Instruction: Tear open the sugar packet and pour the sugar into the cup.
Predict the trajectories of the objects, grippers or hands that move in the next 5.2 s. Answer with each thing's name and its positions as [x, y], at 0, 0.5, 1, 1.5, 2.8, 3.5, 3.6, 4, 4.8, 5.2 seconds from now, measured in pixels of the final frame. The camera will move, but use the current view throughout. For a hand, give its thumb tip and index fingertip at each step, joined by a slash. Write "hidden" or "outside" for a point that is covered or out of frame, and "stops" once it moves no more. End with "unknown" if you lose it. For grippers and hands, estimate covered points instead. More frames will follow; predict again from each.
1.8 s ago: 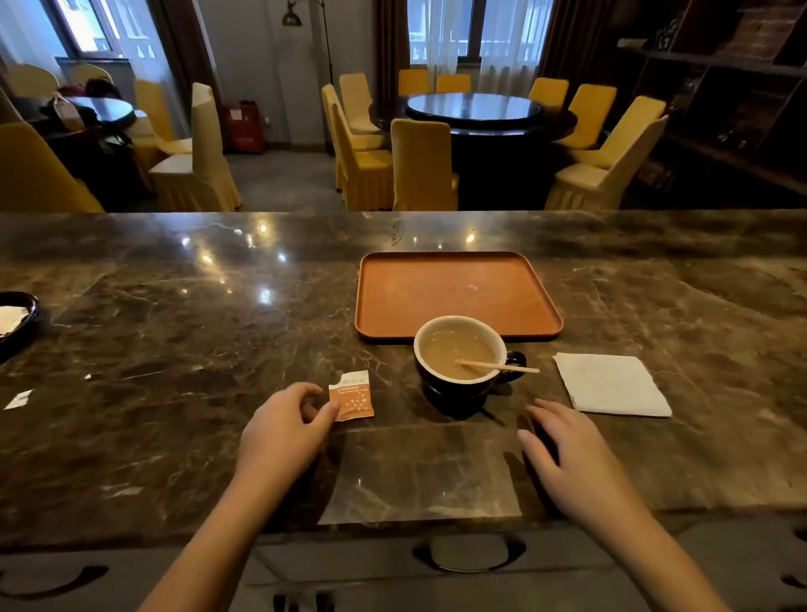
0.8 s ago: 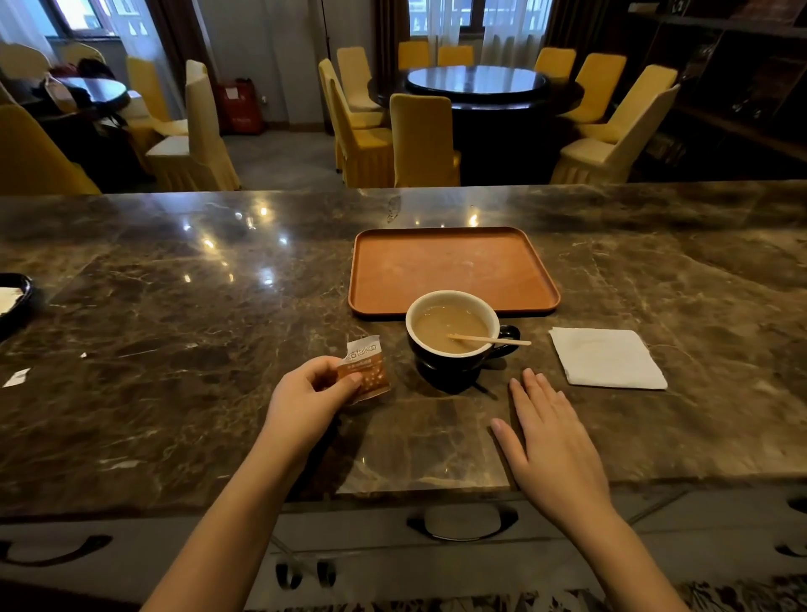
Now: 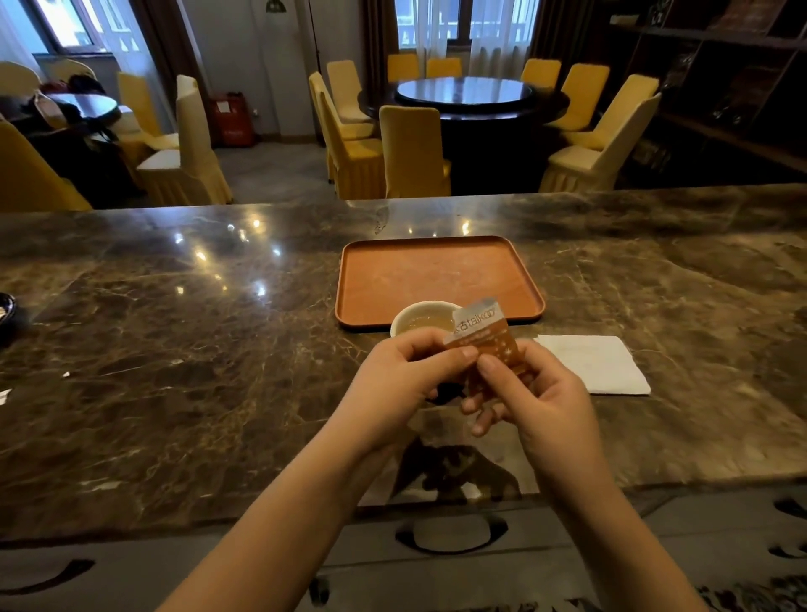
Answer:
orange and white sugar packet: [484, 337] [466, 266] [448, 291] [446, 291] [448, 286] [448, 288] [448, 288] [448, 287] [453, 274] [448, 252]
left hand: [470, 351]/[482, 349] [455, 253]/[462, 246] [440, 293]/[436, 299] [439, 289]/[437, 294] [442, 294]/[437, 301] [445, 295]/[436, 302] [446, 297]/[438, 303] [441, 289]/[442, 294] [442, 266]/[446, 257] [431, 243]/[435, 235]
right hand: [479, 361]/[467, 351] [464, 273]/[463, 277] [449, 290]/[445, 292] [450, 288]/[446, 289] [453, 290]/[449, 289] [453, 291]/[450, 290] [453, 290]/[449, 289] [452, 290]/[450, 289] [466, 273]/[462, 272] [465, 253]/[457, 247]

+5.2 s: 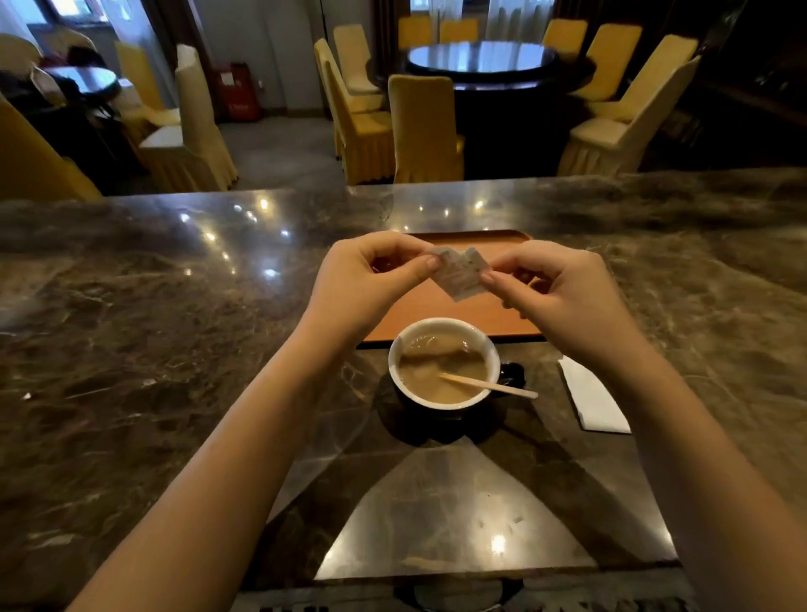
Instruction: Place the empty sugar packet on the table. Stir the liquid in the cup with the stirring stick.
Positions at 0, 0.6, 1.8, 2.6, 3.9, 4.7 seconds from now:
orange and white sugar packet: [459, 271] [396, 237] [292, 406] [289, 403] [279, 407] [279, 407]
wooden stirring stick: [489, 387] [489, 387] [489, 387] [474, 376] [505, 371] [504, 353]
left hand: [437, 259]/[443, 249] [397, 256]/[405, 229] [277, 398]/[282, 385] [268, 394]/[262, 380] [393, 425]/[377, 368] [393, 425]/[377, 368]
right hand: [480, 272]/[470, 265] [394, 292]/[381, 264] [508, 366]/[510, 336] [489, 371]/[472, 360] [518, 341]/[500, 357] [517, 329]/[500, 341]

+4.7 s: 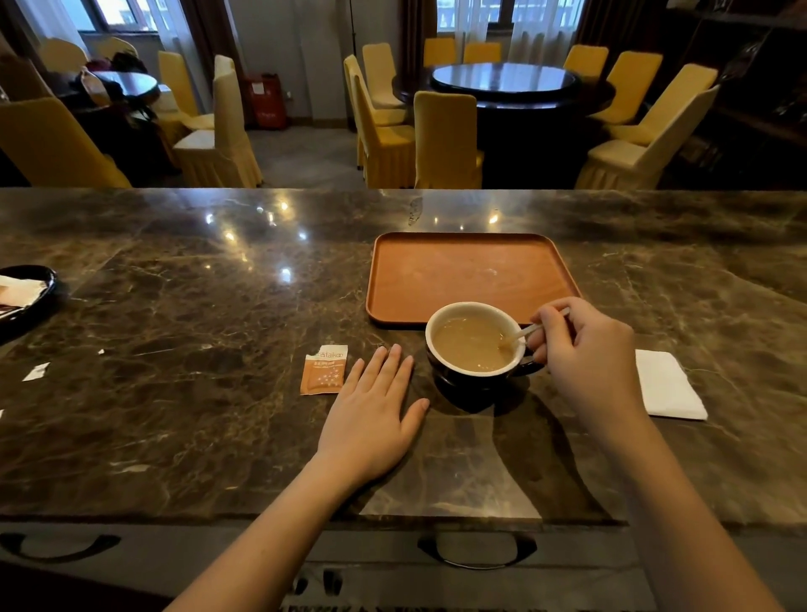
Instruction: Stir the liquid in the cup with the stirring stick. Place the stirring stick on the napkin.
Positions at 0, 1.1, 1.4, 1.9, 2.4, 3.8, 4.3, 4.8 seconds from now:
wooden stirring stick: [531, 329] [504, 341] [523, 345] [497, 331] [546, 321] [575, 328] [690, 353] [658, 411]
right hand: [545, 307]/[529, 317] [519, 323]/[504, 330] [537, 320]/[520, 330] [506, 314]/[490, 326] [563, 301]/[545, 308] [610, 317]/[582, 310] [742, 364]/[717, 348] [668, 433]/[663, 413]

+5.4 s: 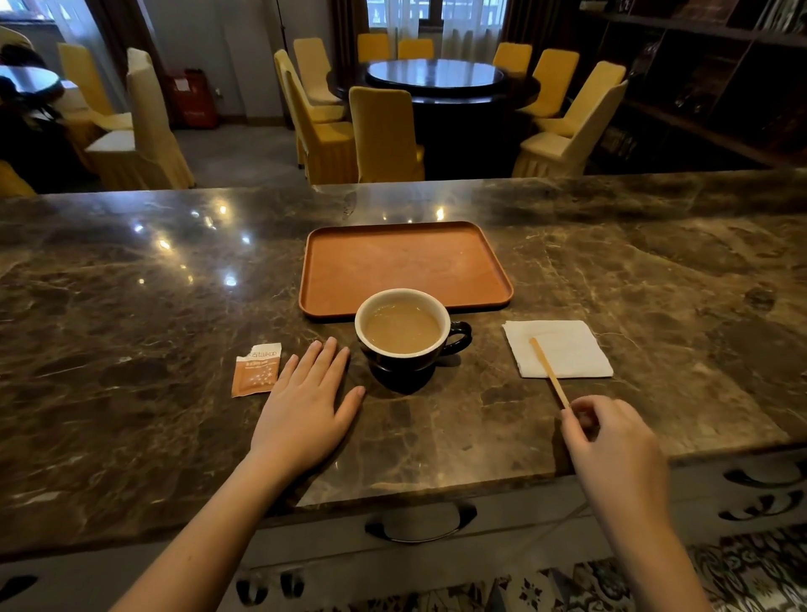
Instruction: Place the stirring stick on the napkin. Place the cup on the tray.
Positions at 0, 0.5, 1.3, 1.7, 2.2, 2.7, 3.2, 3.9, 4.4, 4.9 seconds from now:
black cup with white interior: [402, 333] [402, 333] [402, 333] [402, 333] [402, 333] [404, 333] [409, 320] [407, 245] [398, 241] [400, 241]
left hand: [362, 380]/[348, 335] [361, 380]/[348, 334] [368, 368]/[349, 331] [369, 367]/[350, 328] [369, 367]/[350, 328] [369, 367]/[350, 328] [370, 367]/[351, 328] [377, 373]/[350, 325] stops
right hand: [567, 410]/[570, 407] [566, 418]/[562, 397] [453, 312]/[438, 314] [452, 316]/[448, 341] [449, 331]/[441, 334] [450, 336]/[439, 324] [457, 321]/[443, 308] [446, 247]/[440, 237] [435, 242]/[429, 233] [436, 241]/[428, 232]

